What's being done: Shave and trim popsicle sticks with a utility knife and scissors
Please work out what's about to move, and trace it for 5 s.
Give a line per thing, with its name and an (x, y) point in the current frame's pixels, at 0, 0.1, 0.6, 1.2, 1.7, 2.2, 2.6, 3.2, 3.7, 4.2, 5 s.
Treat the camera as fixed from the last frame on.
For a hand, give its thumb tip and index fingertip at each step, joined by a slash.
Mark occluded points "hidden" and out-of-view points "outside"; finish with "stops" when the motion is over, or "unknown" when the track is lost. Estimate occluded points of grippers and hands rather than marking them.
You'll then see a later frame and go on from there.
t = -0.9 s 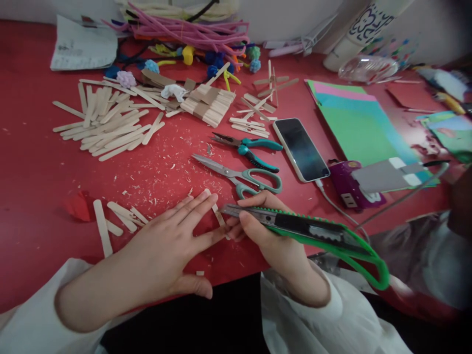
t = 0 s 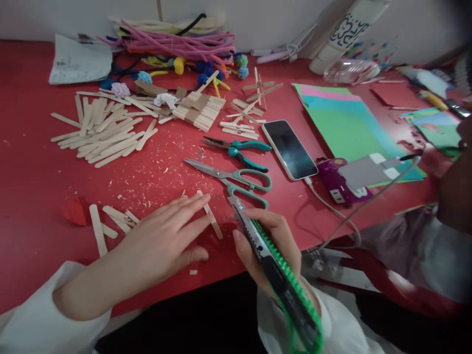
green utility knife: (274, 267) (268, 272) (253, 291) (249, 291) (246, 280) (275, 271) (276, 257) (267, 246) (263, 241) (268, 242) (267, 243)
notched wooden popsicle stick: (211, 215) (210, 215) (211, 222) (217, 230) (212, 219) (222, 227) (219, 222) (219, 216) (215, 213) (220, 209) (219, 210)
left hand: (207, 251)/(209, 220) (202, 224)/(201, 216) (208, 213)/(202, 213) (208, 206)/(206, 217) (203, 208)/(211, 205) (210, 218)/(208, 226) (214, 212)/(202, 227) (212, 211)/(201, 221) (199, 200)/(196, 214) (216, 209)/(210, 212) (214, 204)/(207, 212)
right hand: (237, 232)/(243, 216) (236, 236)/(243, 217) (230, 247)/(221, 243) (230, 243)/(218, 239) (227, 238)/(221, 235) (238, 229)/(242, 231) (228, 218)/(238, 216) (227, 206)/(235, 206) (227, 203)/(233, 204) (230, 201)/(239, 202) (230, 202)/(238, 204)

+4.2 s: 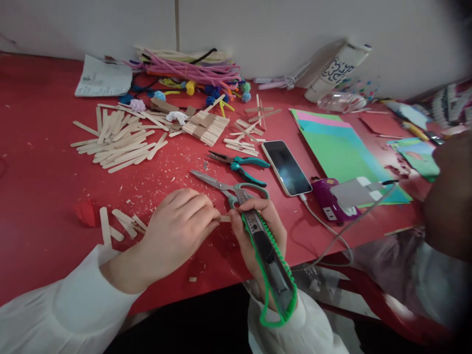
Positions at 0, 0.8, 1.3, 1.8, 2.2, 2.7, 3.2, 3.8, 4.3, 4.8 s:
green utility knife: (266, 252) (265, 253) (262, 257) (270, 254) (265, 256) (268, 256) (264, 259) (272, 258) (264, 276) (265, 281)
notched wooden popsicle stick: (223, 218) (223, 219) (220, 221) (221, 218) (222, 218) (221, 219) (222, 219) (219, 219) (211, 238) (212, 234)
left hand: (220, 218)/(213, 221) (218, 213)/(211, 221) (210, 213)/(209, 222) (214, 209)/(207, 216) (217, 214)/(211, 218) (212, 211)/(208, 219) (219, 215)/(214, 219) (205, 204)/(201, 216) (204, 224)/(206, 228) (200, 224)/(204, 228)
right hand: (233, 212)/(240, 213) (233, 212)/(240, 214) (233, 214)/(240, 216) (235, 212)/(245, 214) (232, 213)/(241, 215) (234, 212)/(244, 215) (232, 214)/(241, 216) (234, 213)/(244, 215) (228, 228)/(237, 229) (231, 237)/(232, 235)

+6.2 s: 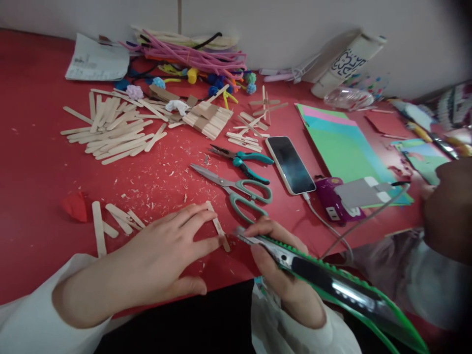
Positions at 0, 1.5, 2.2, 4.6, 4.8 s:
green utility knife: (321, 276) (292, 262) (299, 233) (281, 272) (284, 275)
left hand: (200, 284)/(224, 240) (207, 300)/(224, 240) (207, 298)/(225, 243) unknown
right hand: (251, 241)/(248, 238) (238, 232)/(240, 235) (244, 223)/(239, 225) (238, 246)/(233, 240) (235, 246)/(232, 238)

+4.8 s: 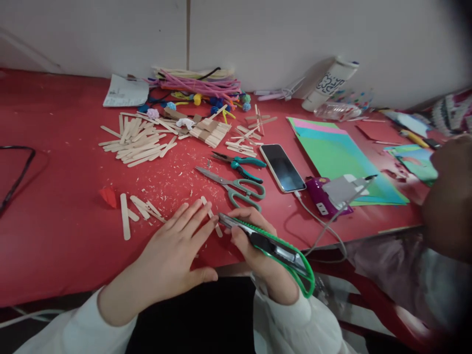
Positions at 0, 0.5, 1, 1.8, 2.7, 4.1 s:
green utility knife: (268, 246) (275, 240) (258, 232) (267, 210) (263, 239) hidden
left hand: (220, 271)/(214, 217) (208, 291)/(221, 228) (209, 292)/(220, 227) (215, 290)/(220, 232) (210, 285)/(222, 225) (215, 284)/(220, 229)
right hand: (231, 226)/(228, 219) (237, 221)/(231, 218) (233, 222)/(222, 217) (235, 207)/(231, 210) (232, 223)/(222, 221) unknown

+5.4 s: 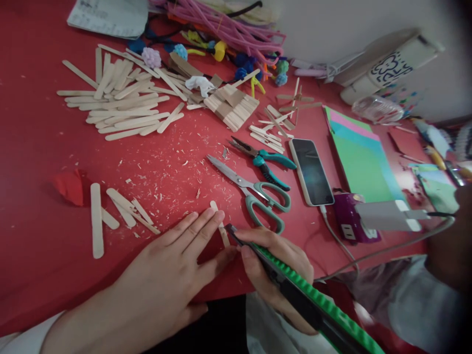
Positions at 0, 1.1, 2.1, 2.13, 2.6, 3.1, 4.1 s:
green utility knife: (301, 295) (296, 303) (301, 257) (300, 256) (287, 238) (287, 254) (286, 302)
notched wooden popsicle stick: (222, 228) (221, 226) (220, 228) (220, 228) (220, 228) (220, 228) (213, 221)
left hand: (211, 308)/(233, 246) (205, 302)/(225, 249) (213, 251)/(214, 221) (213, 250)/(214, 221) (210, 249)/(211, 223) (205, 248)/(206, 224) (205, 287)/(220, 240)
right hand: (247, 244)/(236, 240) (246, 251)/(233, 247) (282, 227)/(276, 211) (279, 225)/(275, 208) (263, 218)/(264, 198) unknown

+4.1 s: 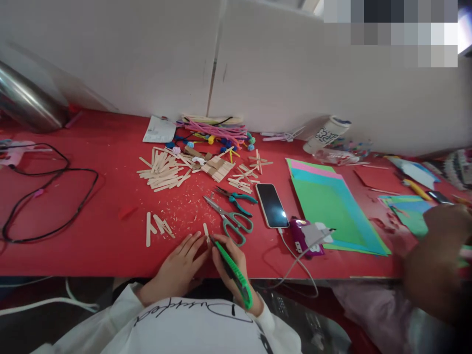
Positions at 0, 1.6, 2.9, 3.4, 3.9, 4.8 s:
left hand: (202, 279)/(210, 247) (205, 267)/(216, 247) (205, 272)/(217, 248) (206, 271)/(218, 248) (207, 266)/(219, 248) (204, 269)/(214, 252)

